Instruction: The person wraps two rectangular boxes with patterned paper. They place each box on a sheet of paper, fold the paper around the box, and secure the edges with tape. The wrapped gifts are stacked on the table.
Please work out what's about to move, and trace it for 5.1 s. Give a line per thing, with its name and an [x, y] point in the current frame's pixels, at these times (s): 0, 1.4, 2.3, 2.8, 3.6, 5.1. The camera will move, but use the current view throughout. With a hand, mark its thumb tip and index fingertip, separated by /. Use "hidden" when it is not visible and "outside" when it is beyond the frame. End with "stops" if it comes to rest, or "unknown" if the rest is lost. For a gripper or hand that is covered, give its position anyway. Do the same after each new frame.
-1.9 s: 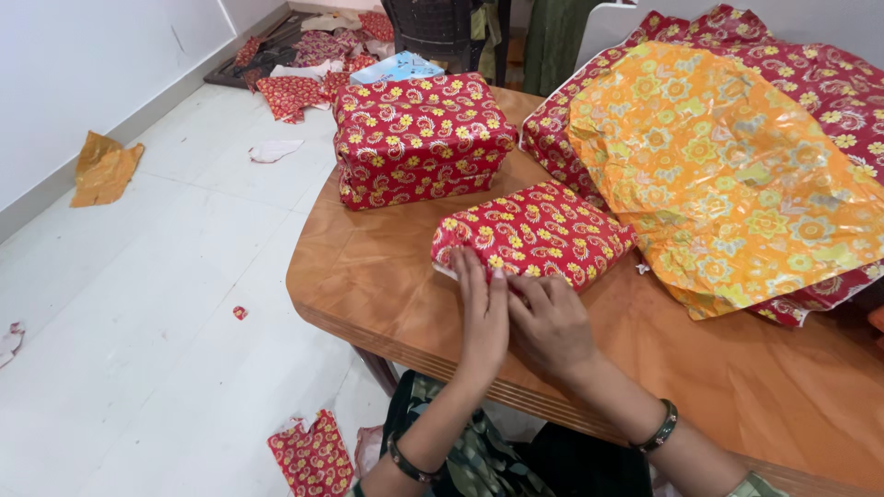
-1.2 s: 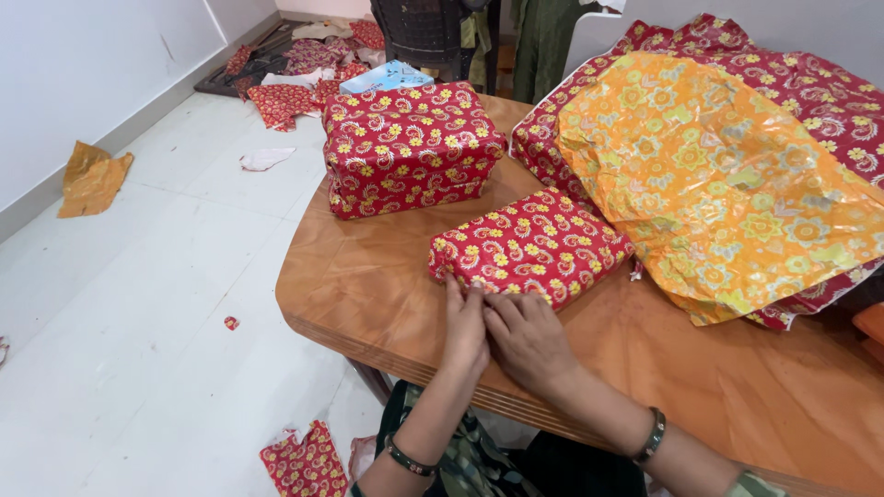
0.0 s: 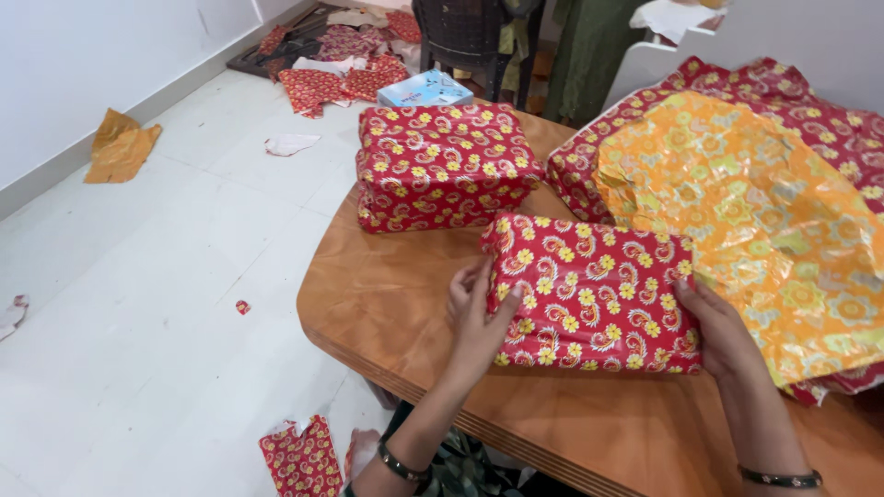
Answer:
flat gift box wrapped in red floral paper: [591, 294] [470, 136] [452, 128] stops
yellow-orange floral wrapping paper: [743, 228] [743, 228] [729, 251] [599, 303] [601, 368] [612, 356]
left hand: [519, 289]/[488, 253] [412, 124]/[371, 88] [605, 273]/[610, 271] [526, 208]/[557, 202] [595, 381]/[609, 329] [623, 356]/[620, 312]
right hand: [683, 286]/[668, 277] [569, 133]/[590, 98] [851, 285]/[872, 269] [729, 426]/[707, 405] [657, 396]/[666, 348] [875, 408]/outside

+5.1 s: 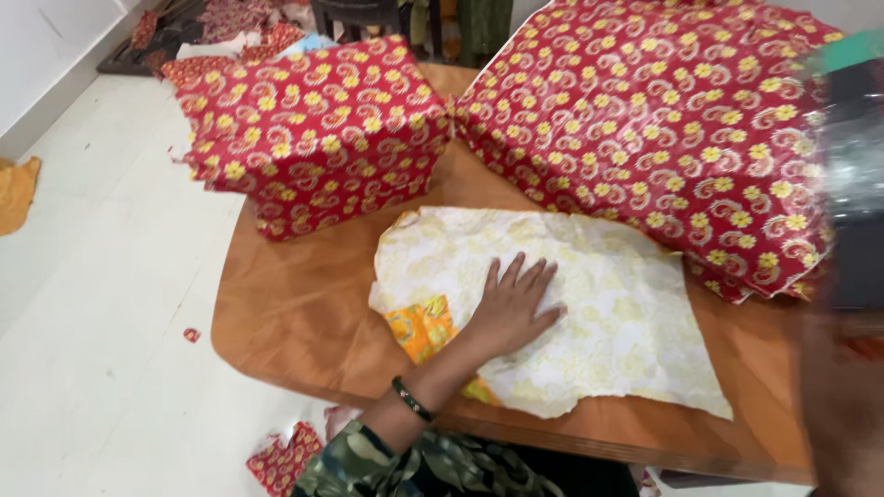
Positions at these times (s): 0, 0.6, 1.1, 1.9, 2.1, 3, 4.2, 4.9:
yellow-orange floral wrapping paper: [550, 311] [537, 313] [537, 313] [537, 313] [537, 313] [537, 313] [512, 300] [498, 304]
black and teal product box: [854, 173] [547, 303] [554, 305] [564, 285] [549, 282] [556, 285] [519, 309] [519, 309]
left hand: [557, 310]/[548, 265] [502, 255]/[506, 235] [529, 278]/[515, 241] [526, 275]/[518, 238] [522, 272]/[513, 237] [525, 274]/[511, 237] [505, 296]/[499, 258] [505, 301]/[498, 265]
right hand: [776, 315]/[839, 276] [548, 359]/[553, 325] [601, 311]/[602, 301] [599, 309]/[598, 298] [596, 309]/[596, 296] [597, 312]/[602, 299] [652, 279]/[659, 279] [538, 297]/[551, 257]

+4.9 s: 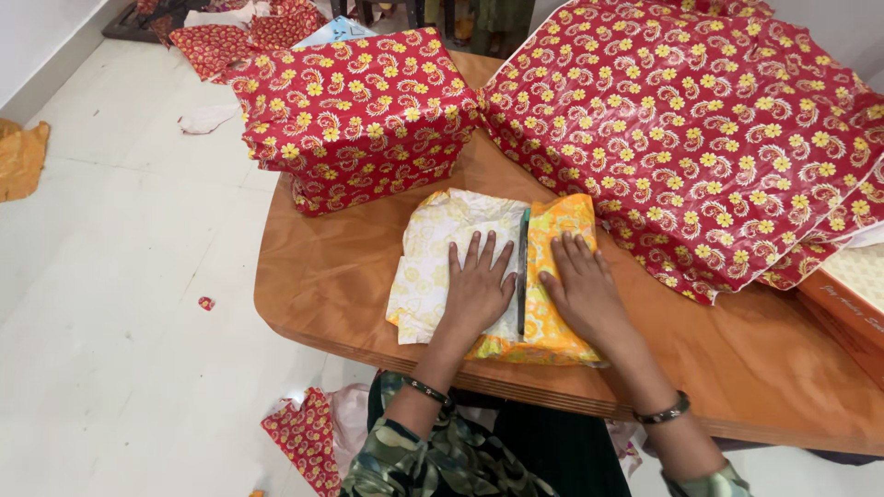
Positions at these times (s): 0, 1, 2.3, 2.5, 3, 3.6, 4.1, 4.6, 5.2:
yellow-orange floral wrapping paper: [506, 279] [499, 277] [494, 279] [494, 278] [494, 277] [490, 281] [485, 282] [544, 288] [560, 293]
left hand: [513, 276]/[508, 243] [512, 276]/[508, 243] [504, 268]/[505, 254] [510, 274]/[505, 253] [510, 273]/[505, 251] [490, 252]/[480, 237] [428, 246]/[415, 233] [575, 234]/[566, 224] [543, 269]/[534, 236]
right hand: [544, 274]/[558, 238] [524, 272]/[541, 234] [513, 279]/[527, 239] [519, 276]/[527, 239] [517, 261]/[521, 234] [529, 259]/[540, 226] [531, 254]/[538, 224] [543, 259]/[541, 234] [577, 272]/[555, 262]

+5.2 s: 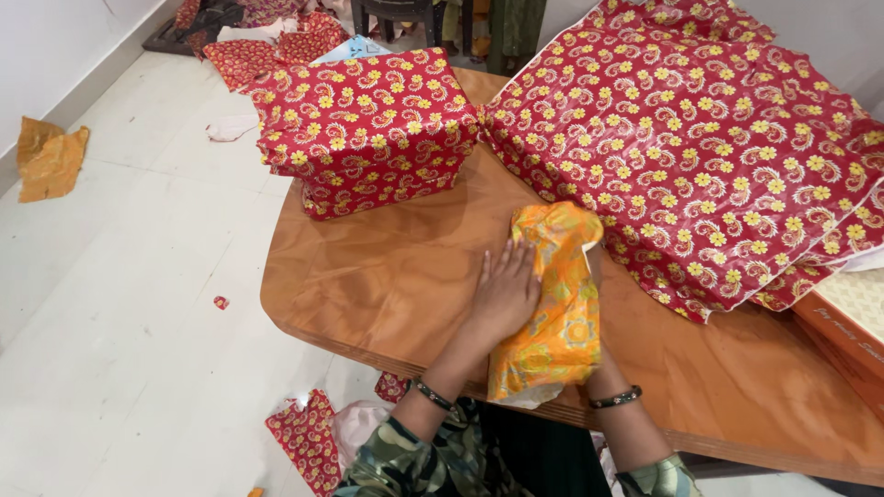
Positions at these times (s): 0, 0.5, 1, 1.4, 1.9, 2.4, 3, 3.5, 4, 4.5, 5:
yellow-orange floral wrapping paper: [552, 301] [561, 304] [561, 304] [557, 310] [563, 308] [552, 310] [528, 281] [527, 279] [530, 278] [527, 280] [536, 280]
left hand: [536, 277]/[528, 245] [556, 289]/[550, 252] [560, 289]/[552, 251] [564, 293]/[552, 250] [560, 289]/[552, 253] [560, 289]/[554, 256] [535, 257]/[526, 225] stops
right hand: [568, 280]/[548, 270] [624, 248]/[609, 237] [597, 253]/[612, 231] [534, 255]/[539, 230] [557, 208]/[558, 194] [569, 269]/[583, 242] [547, 229]/[558, 208] [549, 250]/[559, 226] [538, 240]/[548, 220] [534, 215]/[548, 195] [539, 187]/[538, 193]

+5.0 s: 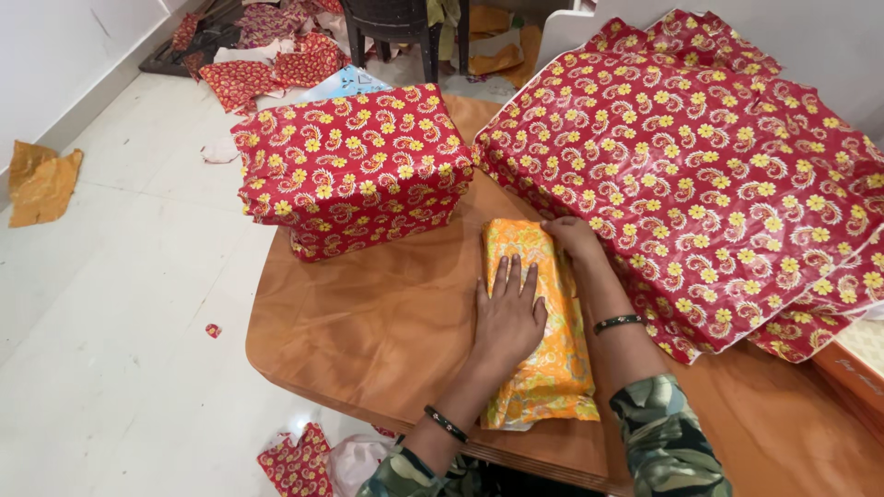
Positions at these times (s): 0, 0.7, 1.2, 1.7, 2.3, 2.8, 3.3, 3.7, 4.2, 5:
right hand: [543, 222]/[542, 228] [549, 224]/[548, 216] [554, 234]/[559, 229] [578, 384]/[568, 352] [570, 391]/[567, 362] [578, 398]/[573, 381] [584, 427]/[573, 412] [605, 419]/[596, 391] [574, 409]/[570, 389] [558, 396]/[556, 361]

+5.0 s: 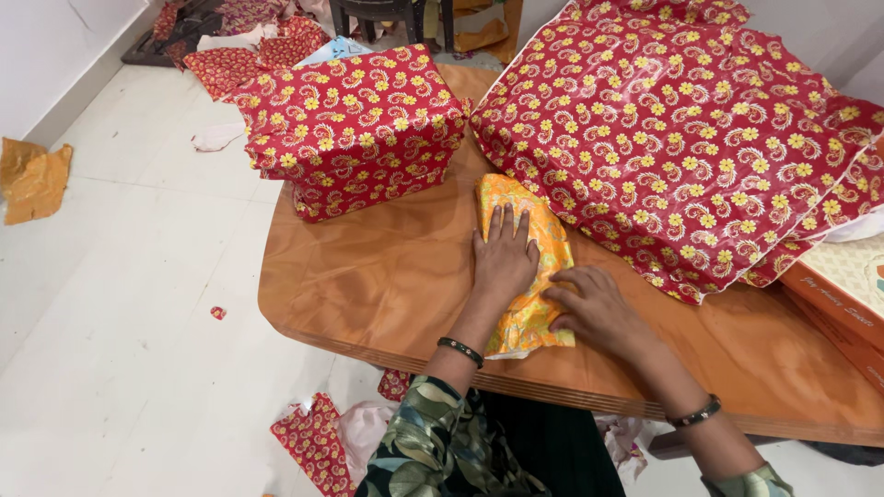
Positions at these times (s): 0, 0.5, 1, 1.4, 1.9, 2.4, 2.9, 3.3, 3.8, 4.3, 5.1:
right hand: [552, 326]/[549, 294] [582, 315]/[562, 291] [569, 331]/[565, 314] [568, 346]/[565, 329] [572, 338]/[566, 325] [561, 356]/[562, 338] [567, 319]/[577, 292] [544, 312]/[550, 281] [539, 309]/[542, 271] [549, 322]/[536, 280] [543, 318]/[544, 267]

